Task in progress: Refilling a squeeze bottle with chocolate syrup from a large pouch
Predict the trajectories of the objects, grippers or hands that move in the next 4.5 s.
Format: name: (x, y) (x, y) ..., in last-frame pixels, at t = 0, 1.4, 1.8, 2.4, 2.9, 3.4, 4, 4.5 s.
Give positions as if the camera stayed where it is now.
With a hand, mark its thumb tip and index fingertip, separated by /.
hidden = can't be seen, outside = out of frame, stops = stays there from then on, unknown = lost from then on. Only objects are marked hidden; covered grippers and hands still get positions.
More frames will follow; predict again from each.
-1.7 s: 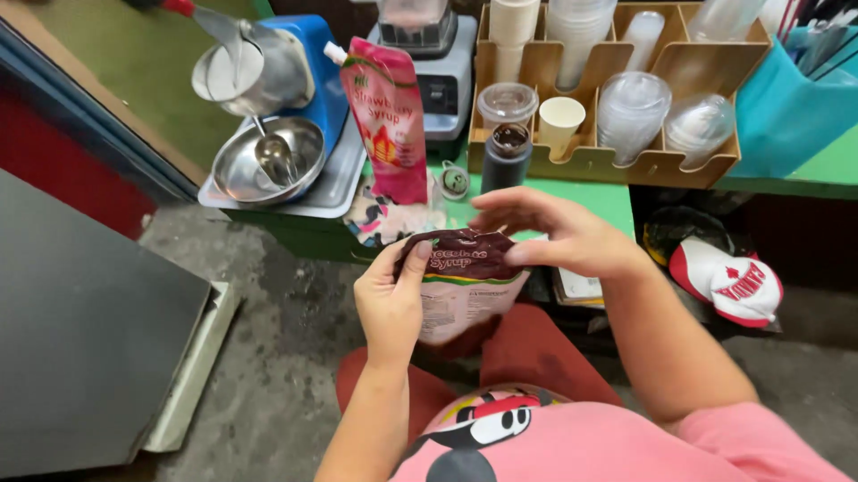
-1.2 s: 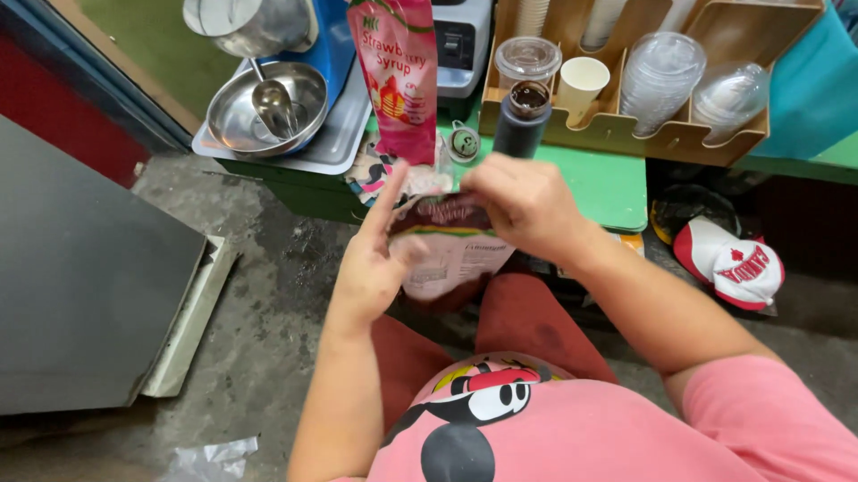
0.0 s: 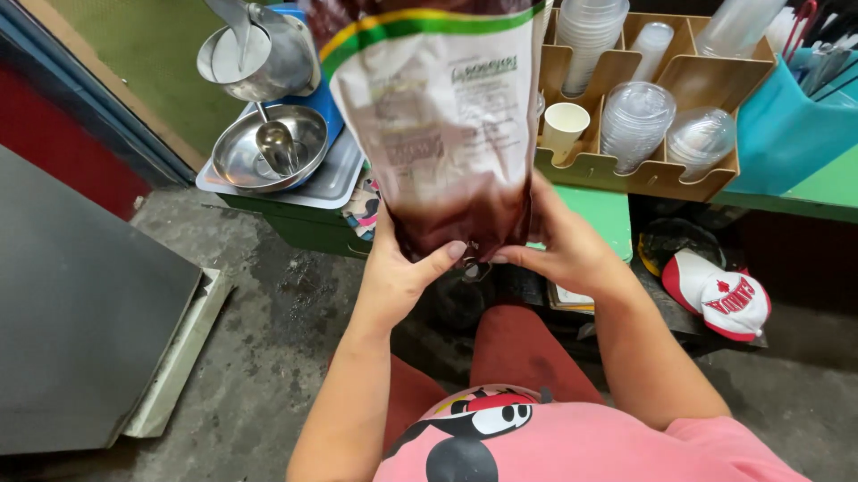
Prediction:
brown chocolate syrup pouch: (442, 114) (452, 254) (482, 265) (448, 194) (493, 198) (499, 288) (435, 284) (538, 282)
left hand: (471, 244)/(419, 182) (429, 234)/(410, 194) (470, 283)/(442, 202) (459, 249)/(430, 214) (485, 267)/(460, 218) (466, 261)/(442, 232) (403, 280)/(409, 267) (517, 265)/(518, 257)
right hand: (495, 261)/(517, 169) (499, 313)/(495, 298) (513, 229)/(523, 210) (474, 239)/(481, 222) (490, 259)/(508, 172) (529, 275)/(528, 249) (459, 256)/(466, 253) (564, 253)/(561, 250)

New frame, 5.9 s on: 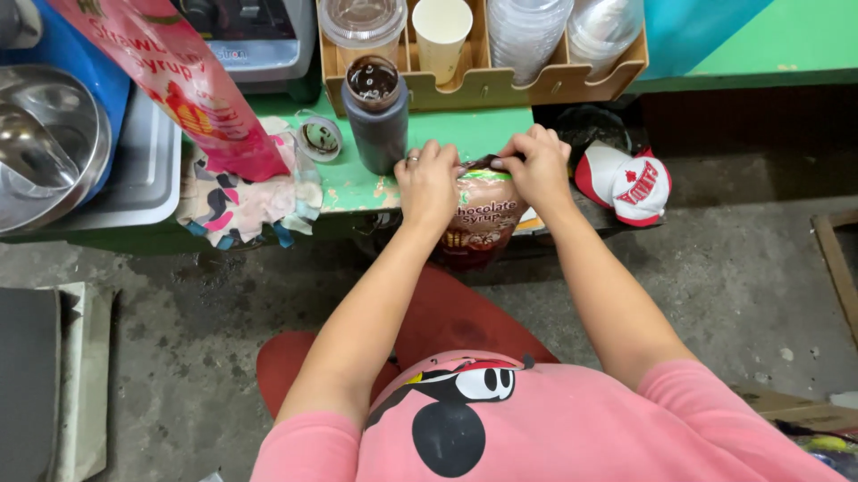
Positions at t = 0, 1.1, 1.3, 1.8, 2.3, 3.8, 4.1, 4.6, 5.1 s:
brown chocolate syrup pouch: (483, 214) (494, 204) (499, 204) (493, 198) (506, 194) (471, 202) (477, 202) (475, 197) (481, 190)
left hand: (461, 173)/(453, 173) (499, 216)/(499, 178) (506, 211)/(491, 164) (490, 239)/(487, 199) (532, 217)/(512, 165) (477, 160)/(472, 151) (473, 153)/(470, 153) (475, 152)/(466, 148) (476, 150)/(465, 147)
right hand: (498, 167)/(503, 160) (488, 156)/(494, 149) (491, 154)/(494, 148) (490, 153)/(496, 147) (494, 152)/(497, 143) (477, 179)/(485, 154) (470, 208)/(475, 174) (458, 210)/(461, 172) (469, 219)/(462, 186)

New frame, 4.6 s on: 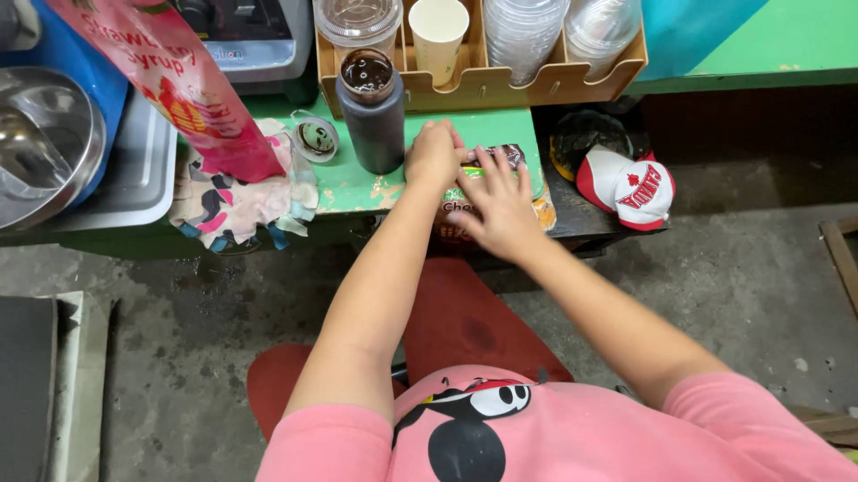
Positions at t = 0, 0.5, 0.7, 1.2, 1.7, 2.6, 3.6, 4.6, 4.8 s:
brown chocolate syrup pouch: (469, 198) (475, 191) (479, 190) (479, 194) (483, 195) (489, 190) (498, 196) (489, 205) (488, 209)
left hand: (468, 153)/(460, 150) (469, 152)/(458, 148) (469, 151)/(459, 148) (475, 152)/(460, 147) (476, 149)/(459, 147) (481, 194)/(474, 164) (507, 186)/(516, 150) (525, 162)/(508, 125) (523, 161)/(508, 123)
right hand: (451, 211)/(454, 173) (463, 221)/(455, 187) (463, 206)/(463, 176) (493, 196)/(490, 183) (502, 176)/(500, 166) (479, 175)/(476, 159) (534, 160)/(516, 150) (532, 192)/(508, 188) (534, 195)/(515, 183)

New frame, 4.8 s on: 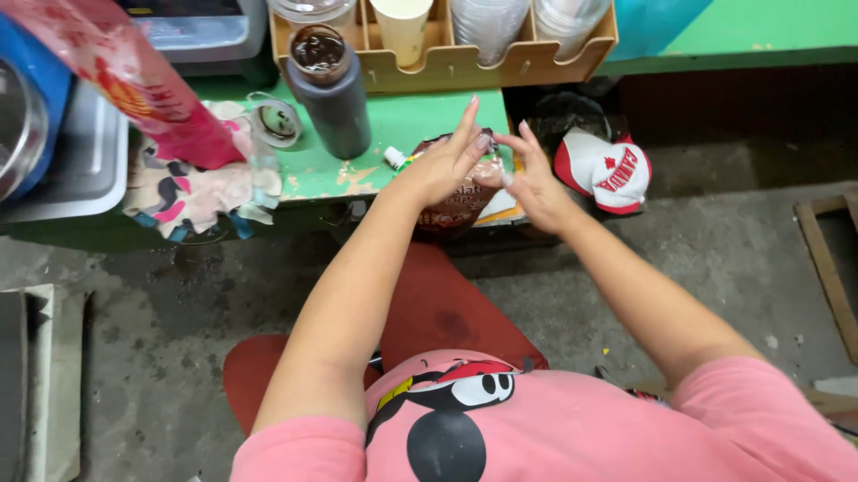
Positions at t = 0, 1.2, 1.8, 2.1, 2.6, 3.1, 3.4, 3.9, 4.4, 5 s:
brown chocolate syrup pouch: (459, 190) (450, 184) (442, 184) (440, 188) (441, 189) (446, 191) (465, 208) (465, 258) (484, 221) (450, 168)
left hand: (491, 139)/(478, 99) (476, 116)/(471, 84) (430, 150)/(444, 134) (428, 149)/(444, 132) (425, 146)/(440, 133) (418, 142)/(403, 119) (445, 205)/(432, 167) (447, 220)/(438, 225) (392, 316)/(381, 292) (345, 402)/(318, 377)
right hand: (505, 174)/(487, 162) (478, 174)/(455, 170) (446, 191)/(442, 146) (450, 194)/(433, 173) (444, 218)/(426, 172) (446, 166)/(456, 154) (460, 180)/(472, 175) (388, 248)/(444, 216) (230, 124)/(430, 67) (189, 173)/(278, 118)

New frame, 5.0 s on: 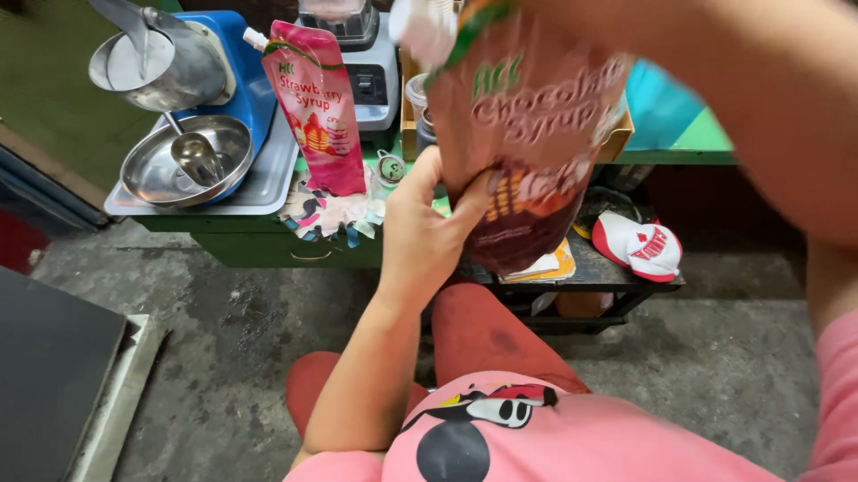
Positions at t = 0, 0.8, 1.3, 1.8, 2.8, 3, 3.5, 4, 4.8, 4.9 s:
brown chocolate syrup pouch: (526, 134) (407, 161) (387, 153) (449, 203) (516, 112) stops
clear squeeze bottle cap: (390, 169) (390, 169) (390, 169) (390, 169) (390, 169) (384, 171) (368, 176) (430, 193) (420, 109) (421, 108)
left hand: (490, 179)/(477, 176) (419, 83)/(390, 27) outside/(421, 41) (524, 72)/(494, 85) (389, 189)/(380, 151) (381, 172)/(383, 148) (385, 201)/(382, 179) (429, 217)/(422, 177) (443, 174)/(400, 136) (440, 171)/(398, 136)
right hand: (445, 97)/(491, 68) (445, 108)/(436, 90) (400, 128)/(413, 123) (469, 192)/(456, 171) (589, 182)/(586, 172) (587, 229)/(581, 215) (490, 219)/(480, 202) (425, 208)/(420, 175) (420, 127)/(417, 103) (406, 121)/(435, 100)

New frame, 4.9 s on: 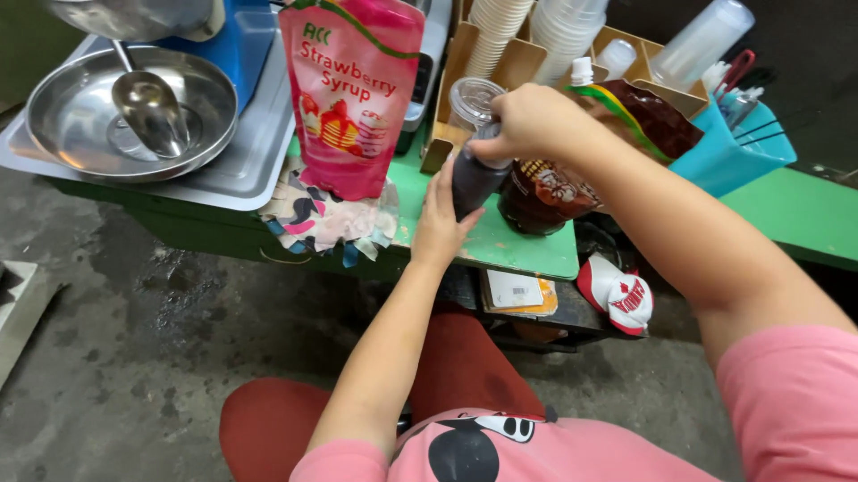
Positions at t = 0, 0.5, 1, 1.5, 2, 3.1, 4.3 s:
right hand: (473, 152)/(509, 134) (516, 163)/(477, 156) (463, 158)/(498, 126) (476, 164)/(491, 131) (510, 166)/(476, 114) (471, 154)/(506, 128) (475, 138)/(469, 69)

